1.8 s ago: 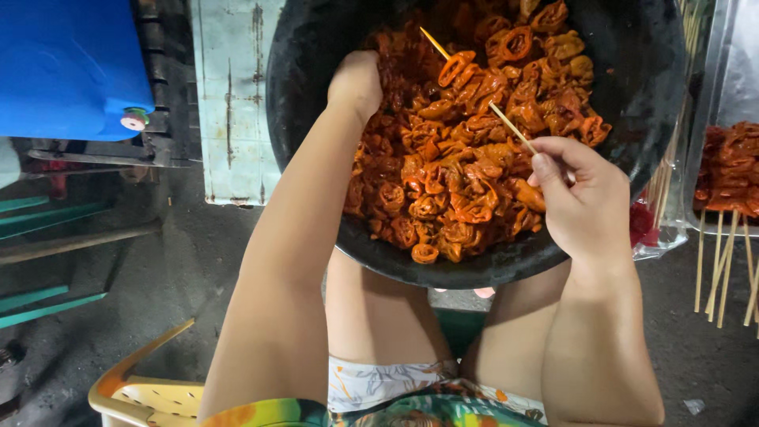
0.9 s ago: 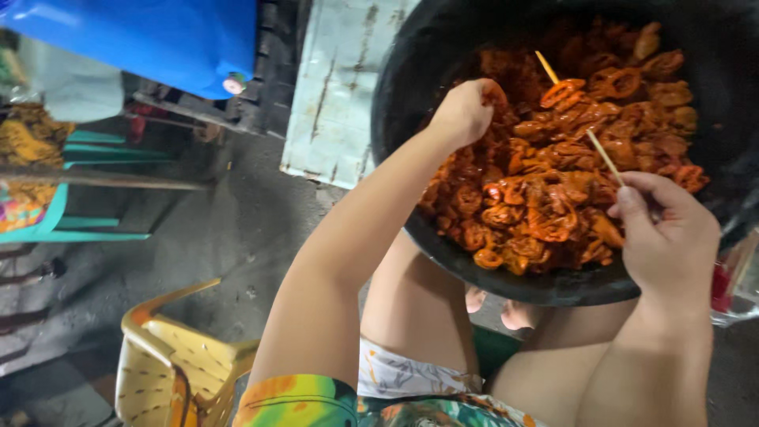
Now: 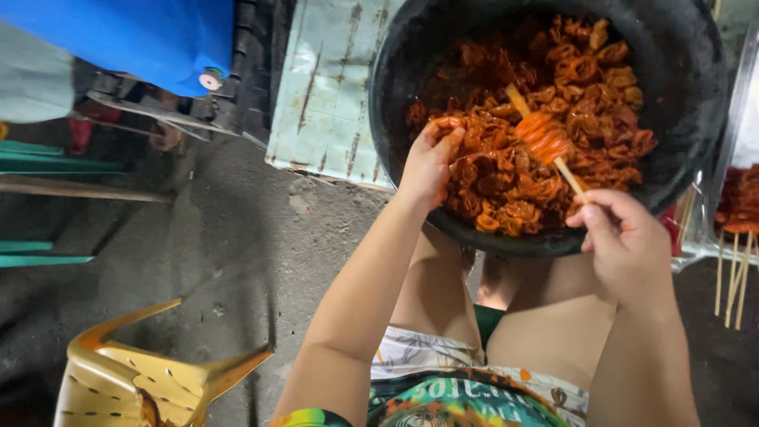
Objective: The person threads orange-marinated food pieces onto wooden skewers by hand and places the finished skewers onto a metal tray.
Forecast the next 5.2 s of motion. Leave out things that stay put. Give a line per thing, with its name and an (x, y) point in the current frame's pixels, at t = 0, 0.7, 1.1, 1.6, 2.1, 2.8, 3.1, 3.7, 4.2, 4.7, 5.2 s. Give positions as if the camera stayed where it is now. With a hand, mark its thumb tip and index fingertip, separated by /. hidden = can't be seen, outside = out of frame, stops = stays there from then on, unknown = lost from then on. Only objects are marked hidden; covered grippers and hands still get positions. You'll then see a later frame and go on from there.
wooden skewer with orange marinated food: (547, 140) (521, 185) (520, 184) (519, 181) (516, 178) (516, 176) (502, 179) (520, 154) (579, 141) (542, 157) (517, 170)
orange marinated food piece: (451, 127) (467, 129) (466, 130) (475, 135) (482, 139) (487, 142) (494, 154) (517, 143) (576, 125) (534, 136) (505, 153)
left hand: (460, 131)/(462, 125) (460, 133)/(460, 118) (461, 131)/(462, 117) (469, 134)/(471, 121) (473, 143)/(466, 126) (476, 137)/(487, 125) (480, 126)/(497, 124) (510, 118)/(529, 118) (430, 74)/(435, 66) (471, 83)/(479, 75) (470, 105)/(462, 88)
right hand: (586, 207)/(579, 198) (572, 239)/(567, 224) (569, 237)/(565, 221) (566, 236)/(560, 220) (560, 232)/(557, 216) (556, 233)/(552, 218) (534, 243)/(527, 237) (542, 227)/(532, 215) (593, 225)/(582, 210) (574, 227)/(562, 213) (558, 237)/(547, 222)

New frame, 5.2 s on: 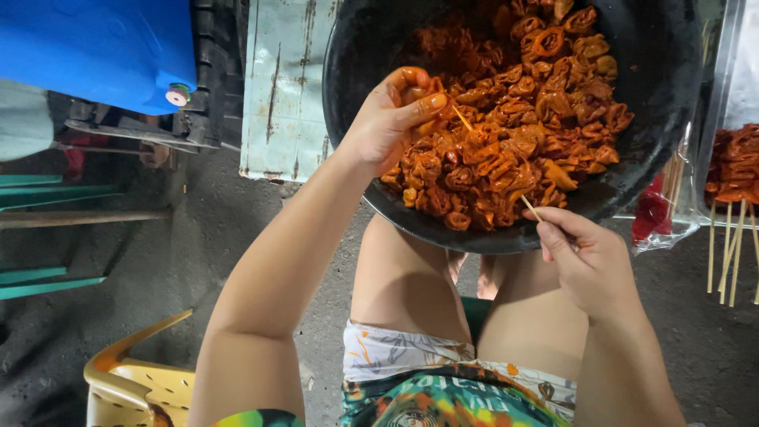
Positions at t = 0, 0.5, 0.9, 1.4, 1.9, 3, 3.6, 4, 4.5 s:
wooden skewer with orange marinated food: (496, 160) (510, 155) (520, 153) (544, 144) (539, 141) (536, 145) (512, 153) (502, 159) (504, 160)
orange marinated food piece: (483, 144) (497, 135) (507, 131) (531, 121) (527, 119) (526, 124) (500, 133) (490, 143) (493, 145)
orange marinated food piece: hidden hidden hidden hidden hidden hidden (445, 86) (450, 97) (469, 108)
left hand: (437, 97)/(429, 80) (400, 94)/(406, 86) (407, 65)/(406, 57) (427, 76)/(432, 63) (429, 60)/(424, 46) (418, 66)/(423, 60) (435, 72)/(439, 68) (446, 80)/(448, 78) (463, 103)/(463, 89)
right hand: (542, 228)/(531, 213) (549, 223)/(537, 208) (559, 220)/(547, 204) (579, 218)/(567, 201) (578, 218)/(566, 201) (572, 218)/(561, 201) (553, 223)/(540, 207) (546, 227)/(533, 211) (544, 224)/(532, 209)

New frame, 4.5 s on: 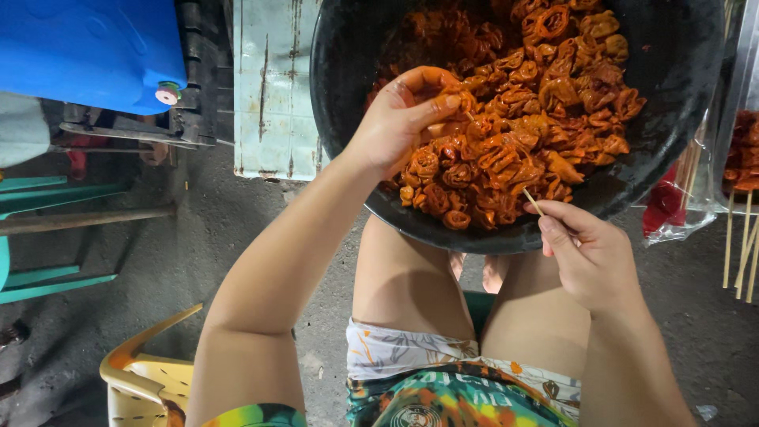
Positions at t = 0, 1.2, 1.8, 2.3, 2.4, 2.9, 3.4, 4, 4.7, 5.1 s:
wooden skewer with orange marinated food: (500, 157) (493, 161) (495, 158) (497, 158) (500, 158) (504, 140) (510, 133) (558, 113) outside outside
orange marinated food piece: (460, 104) (461, 101) (479, 122) (480, 112) (482, 109) (490, 107) (494, 99) (547, 80) outside outside
left hand: (453, 100)/(453, 84) (448, 103)/(465, 86) (479, 130)/(489, 105) (482, 119)/(490, 103) (484, 117)/(491, 100) (521, 165)/(525, 133) (498, 161)/(499, 119) (445, 165)/(433, 148) (441, 163)/(432, 148) (438, 164)/(429, 152)
right hand: (543, 223)/(530, 207) (544, 225)/(535, 210) (540, 221)/(533, 206) (539, 226)/(527, 211) (539, 226)/(524, 213) (540, 220)/(534, 204) (544, 217)/(533, 201) (581, 212)/(588, 196) outside outside

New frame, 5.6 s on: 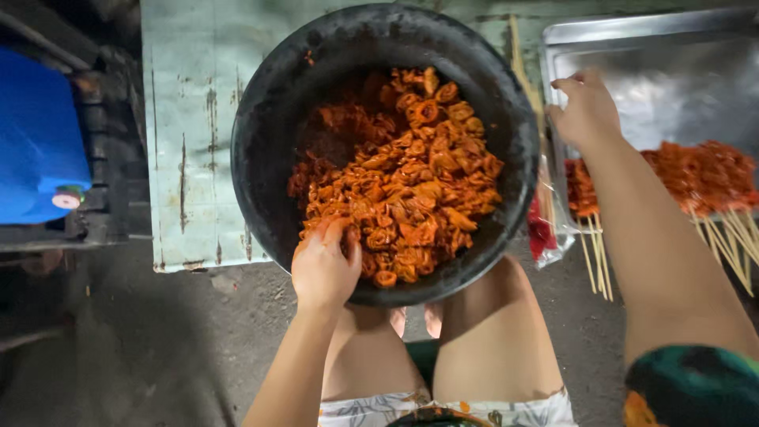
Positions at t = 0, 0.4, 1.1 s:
right hand: (557, 103)/(558, 87) (538, 78)/(537, 78) (641, 55)/(621, 47)

